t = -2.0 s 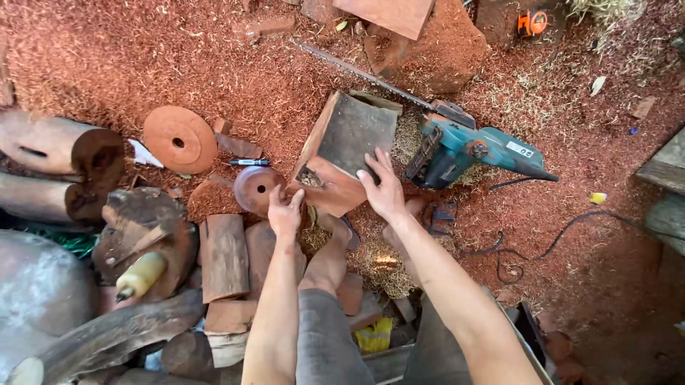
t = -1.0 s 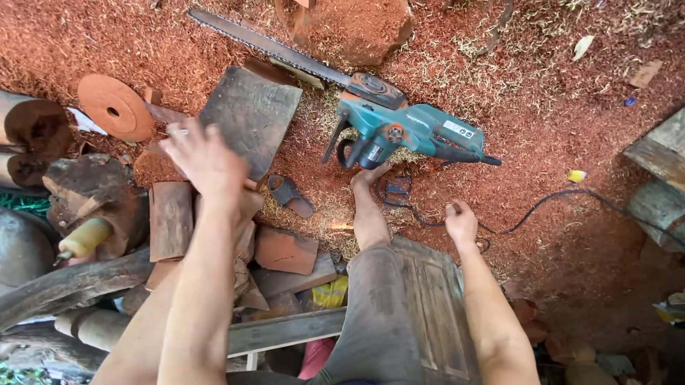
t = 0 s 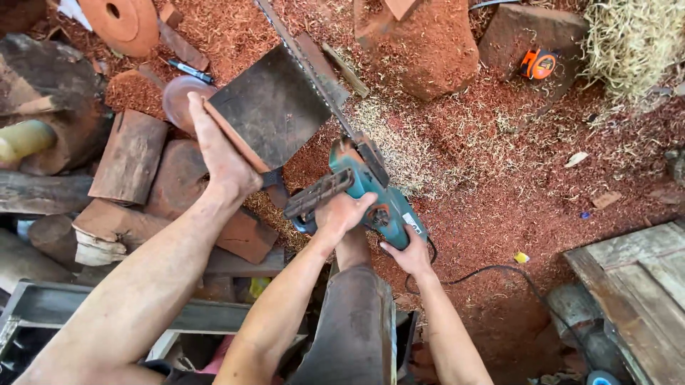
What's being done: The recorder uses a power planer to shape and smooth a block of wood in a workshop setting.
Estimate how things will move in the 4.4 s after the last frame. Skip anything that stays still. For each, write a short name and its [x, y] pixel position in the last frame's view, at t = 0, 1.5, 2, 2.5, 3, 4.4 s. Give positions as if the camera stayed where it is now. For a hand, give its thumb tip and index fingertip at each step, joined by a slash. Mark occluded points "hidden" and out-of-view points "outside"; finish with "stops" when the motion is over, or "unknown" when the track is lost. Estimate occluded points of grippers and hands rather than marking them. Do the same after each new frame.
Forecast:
teal electric chainsaw: [366, 190] [320, 165] [319, 156] [324, 162] [328, 161] [349, 170]
left hand: [375, 198]/[356, 189] [180, 116]/[195, 113] [185, 110]/[202, 114] [197, 115]/[211, 119] [198, 106]/[219, 107] [359, 180]/[357, 179]
right hand: [382, 246]/[401, 225] [390, 230]/[401, 219] [393, 229]/[402, 217] [397, 236]/[408, 219] [393, 238]/[403, 222] [390, 231]/[399, 210]

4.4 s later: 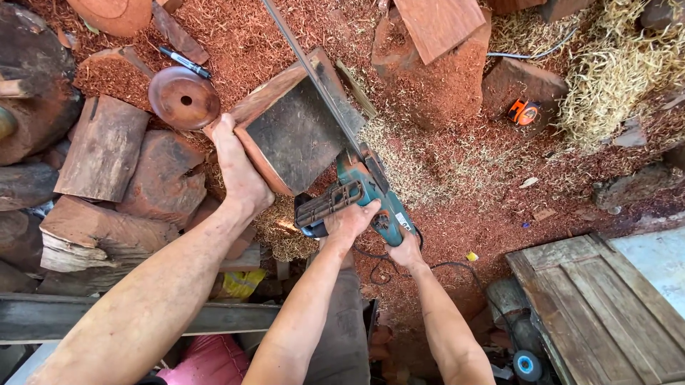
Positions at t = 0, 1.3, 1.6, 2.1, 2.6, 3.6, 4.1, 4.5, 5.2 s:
left hand: [379, 205]/[370, 201] [374, 203]/[357, 192] [373, 201]/[357, 201] [370, 199]/[349, 195] [346, 218]/[334, 198] [344, 210]/[333, 204] stops
right hand: [387, 246]/[394, 226] [384, 250]/[393, 232] [385, 252]/[392, 235] [388, 256]/[394, 239] [388, 261]/[390, 245] [383, 265]/[392, 248] [380, 246]/[388, 235] [382, 240]/[390, 228] [384, 235]/[389, 224]

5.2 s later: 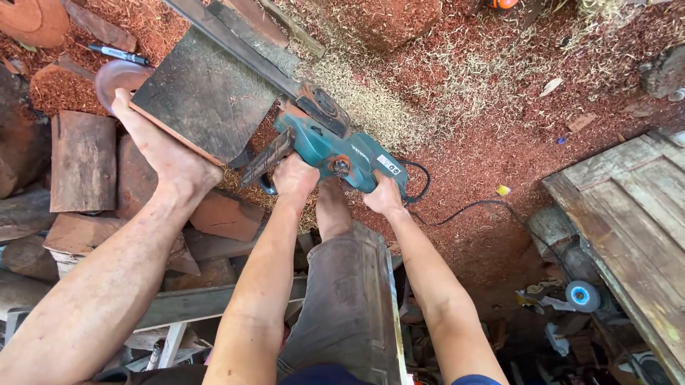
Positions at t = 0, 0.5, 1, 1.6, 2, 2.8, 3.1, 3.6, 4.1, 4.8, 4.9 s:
teal electric chainsaw: [330, 148] [321, 146] [320, 147] [319, 146] [322, 147] [317, 145] [317, 142] [315, 137] [315, 139] [347, 122] [362, 115]
left hand: [308, 167]/[302, 164] [300, 163]/[294, 160] [298, 165]/[291, 161] [297, 165]/[288, 161] [295, 164]/[288, 159] [296, 163]/[288, 160] [300, 160]/[290, 159] [301, 157]/[289, 158] [293, 155]/[287, 152] [325, 144]/[322, 139] [342, 133]/[339, 128]
right hand: [364, 190]/[369, 178] [363, 197]/[369, 185] [364, 199]/[369, 189] [365, 207]/[368, 194] [364, 210]/[371, 198] [363, 201]/[367, 186] [363, 197]/[366, 180] [355, 188]/[361, 173] [357, 200]/[364, 185] [381, 174]/[391, 153] [392, 165]/[403, 148]

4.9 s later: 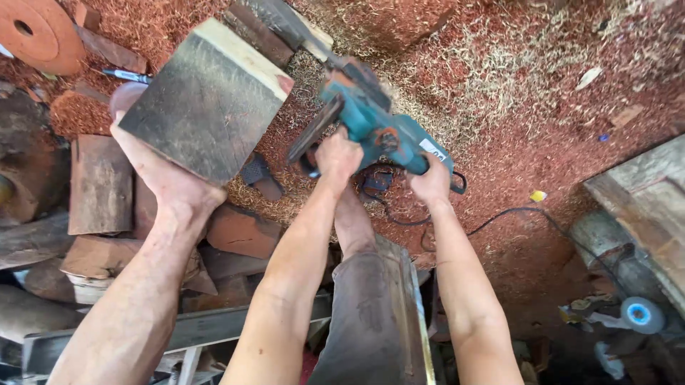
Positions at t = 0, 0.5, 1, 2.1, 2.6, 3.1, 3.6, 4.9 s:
reddish wood block with dark face: [205, 103] [205, 103] [240, 112] [236, 137] [225, 127] [219, 106] [234, 99] [243, 91]
teal electric chainsaw: [372, 123] [379, 104] [368, 98] stops
left hand: [350, 144]/[347, 139] [331, 165]/[321, 149] [172, 138]/[202, 142] [205, 138]/[224, 128] [197, 130]/[213, 124] [192, 125]/[213, 117] [193, 126]/[217, 111] [199, 119]/[207, 109]
right hand: [406, 174]/[416, 155] [408, 159]/[427, 138] [340, 118]/[345, 100] [310, 134]/[316, 122] [299, 139]/[308, 125] [242, 86]/[260, 60] [267, 74]/[283, 55] [293, 20]/[304, 28]

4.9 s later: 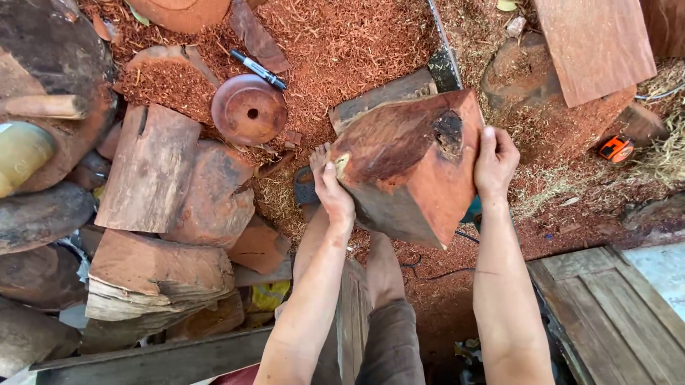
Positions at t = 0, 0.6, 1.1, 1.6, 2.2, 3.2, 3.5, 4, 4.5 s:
reddish wood block with dark face: [409, 166] [407, 183] [434, 177] [401, 140] [471, 183] [469, 192] stops
teal electric chainsaw: [469, 203] [469, 203] [469, 203] [469, 203] [469, 203] [466, 192] [472, 235] [434, 228] [436, 227]
left hand: [329, 165]/[326, 149] [334, 169]/[326, 156] [339, 171]/[317, 154] [339, 154]/[313, 126] [383, 177]/[387, 139] [466, 176]/[449, 182] [481, 235]/[456, 225] [460, 237]/[430, 221] [463, 236]/[434, 220]
right hand: [489, 129]/[482, 132] [485, 155]/[478, 154] [455, 196]/[485, 186] [444, 220]/[452, 200] [411, 248]/[429, 207] [472, 289]/[488, 282] [454, 274]/[489, 260] [430, 263]/[438, 248] [430, 262]/[435, 249]

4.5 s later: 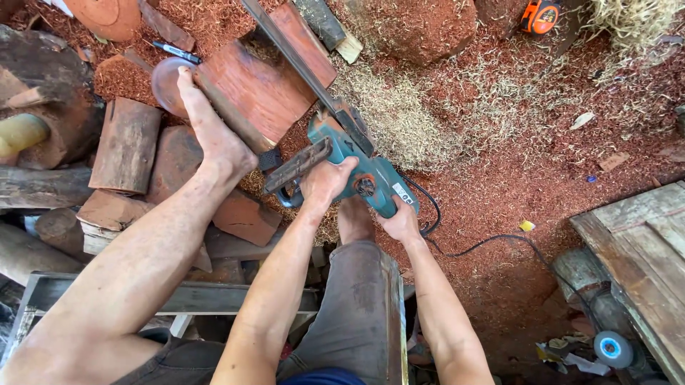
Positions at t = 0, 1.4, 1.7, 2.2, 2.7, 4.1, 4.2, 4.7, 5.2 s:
left hand: [357, 160]/[341, 155] [352, 156]/[328, 160] [351, 156]/[324, 157] [344, 154]/[323, 162] [346, 152]/[322, 158] [342, 144]/[329, 164] [342, 144]/[329, 164] [339, 143]/[328, 161] [346, 149]/[327, 158]
right hand: [378, 213]/[388, 201] [383, 220]/[389, 206] [384, 224]/[391, 210] [381, 223]/[386, 210] [382, 224]/[387, 211] [380, 224]/[385, 213] [379, 226]/[385, 214] [376, 227]/[386, 216] [381, 219]/[383, 206]

